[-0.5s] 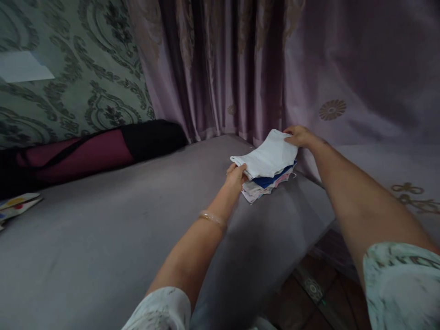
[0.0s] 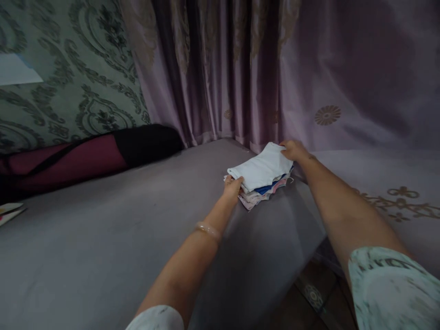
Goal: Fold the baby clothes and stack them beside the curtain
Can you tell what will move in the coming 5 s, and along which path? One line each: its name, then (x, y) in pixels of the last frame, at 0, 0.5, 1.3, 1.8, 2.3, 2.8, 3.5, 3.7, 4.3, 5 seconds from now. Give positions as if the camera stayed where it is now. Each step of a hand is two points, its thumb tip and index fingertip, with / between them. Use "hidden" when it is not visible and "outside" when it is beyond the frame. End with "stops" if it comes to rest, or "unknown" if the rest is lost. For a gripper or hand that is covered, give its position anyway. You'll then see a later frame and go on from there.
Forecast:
baby shirt with colorful letter print: (10, 212) (10, 212) (10, 212) (10, 212) (10, 212) (10, 212) outside outside outside (30, 255)
left hand: (246, 177)/(240, 174) (251, 185)/(246, 177) (215, 205)/(215, 199) (110, 232)/(113, 233) (78, 244)/(89, 243) outside/(2, 266) unknown
right hand: (284, 152)/(279, 146) (283, 159)/(283, 157) (254, 161)/(258, 159) (238, 179)/(237, 170) unknown

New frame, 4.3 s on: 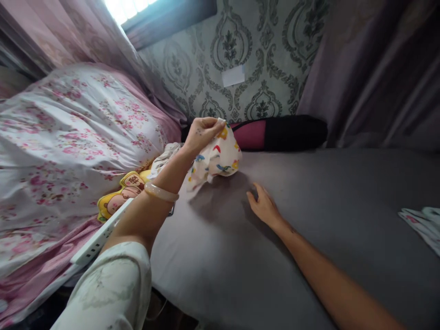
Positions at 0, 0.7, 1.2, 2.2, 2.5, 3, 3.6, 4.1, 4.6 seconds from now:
baby shirt with colorful letter print: (214, 158) (244, 186) (252, 190) (284, 222) (271, 221) (274, 226) (271, 196) (272, 175) (276, 182)
left hand: (229, 122)/(224, 131) (277, 141)/(274, 143) (247, 181)/(256, 172) (233, 239)/(224, 243) (221, 215)/(219, 219) (284, 211)/(275, 211) (241, 155)/(239, 158) (234, 124)/(233, 128) (239, 129)/(238, 133)
right hand: (250, 193)/(249, 184) (258, 183)/(263, 180) unknown

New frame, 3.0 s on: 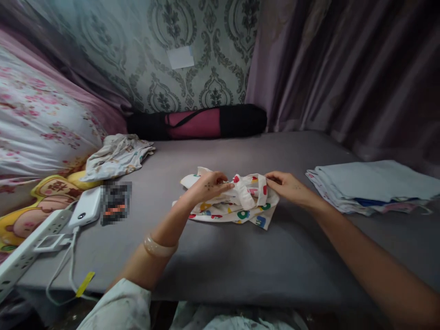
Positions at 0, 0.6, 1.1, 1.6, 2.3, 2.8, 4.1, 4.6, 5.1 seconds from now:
baby shirt with colorful letter print: (232, 201) (225, 174) (222, 150) (226, 156) (214, 99) (220, 103) (219, 105) hidden (224, 218)
left hand: (233, 184)/(228, 186) (188, 138)/(189, 142) (178, 107)/(178, 111) (185, 112)/(185, 117) (174, 53)/(177, 60) (173, 39)/(172, 49) outside/(146, 5) unknown
right hand: (265, 181)/(260, 181) (256, 142)/(254, 141) (245, 96)/(246, 94) (242, 97)/(244, 106) (250, 29)/(247, 53) (264, 21)/(261, 44) outside unknown

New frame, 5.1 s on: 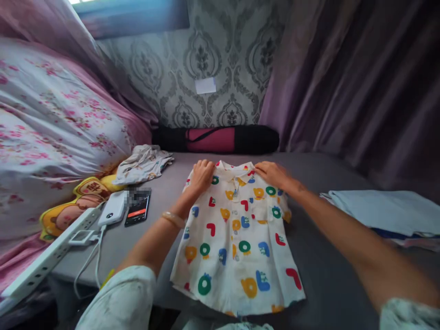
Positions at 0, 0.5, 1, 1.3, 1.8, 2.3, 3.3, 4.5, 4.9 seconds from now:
baby shirt with colorful letter print: (235, 234) (236, 223) (237, 214) (237, 214) (236, 214) (238, 210) (240, 210) (237, 210) (234, 210)
left hand: (214, 168)/(214, 169) (214, 171)/(216, 170) (218, 166)/(219, 168) (222, 164)/(221, 168) (222, 165)/(221, 167) (244, 173)/(247, 171) (249, 178)/(248, 172) (195, 177)/(189, 180) (195, 177)/(193, 179)
right hand: (254, 170)/(253, 172) (249, 171)/(249, 173) (249, 167)/(249, 169) (246, 165)/(246, 170) (245, 165)/(247, 166) (271, 178)/(274, 179) (256, 173)/(254, 168) (242, 170)/(243, 165) (212, 172)/(215, 168)

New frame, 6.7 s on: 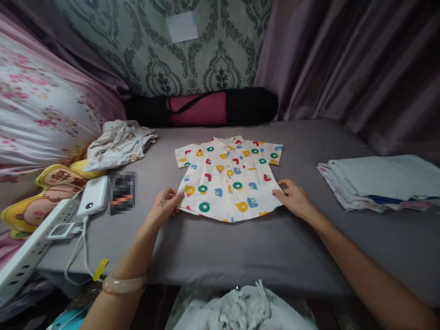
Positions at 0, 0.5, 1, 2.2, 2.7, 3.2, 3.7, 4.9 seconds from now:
left hand: (187, 192)/(180, 197) (188, 194)/(182, 198) (189, 177)/(194, 171) (214, 154)/(210, 148) (213, 154)/(209, 148) (212, 154)/(207, 148) (211, 154)/(207, 148) (192, 199)/(190, 186)
right hand: (274, 191)/(274, 187) (279, 195)/(273, 190) (239, 179)/(237, 169) (237, 146)/(242, 141) (226, 144)/(232, 138) (212, 147)/(213, 140) (217, 157)/(219, 148) (265, 191)/(269, 177)

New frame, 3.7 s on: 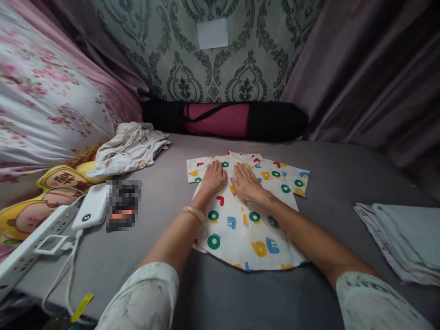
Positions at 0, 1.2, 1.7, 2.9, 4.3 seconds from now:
left hand: (225, 173)/(220, 164) (199, 228)/(199, 208) (275, 196)/(272, 199) (274, 160)/(274, 160) (286, 262)/(281, 265)
right hand: (232, 178)/(235, 166) (289, 231)/(293, 212) (298, 224)/(296, 229) (291, 252)/(283, 236) (266, 213)/(264, 196)

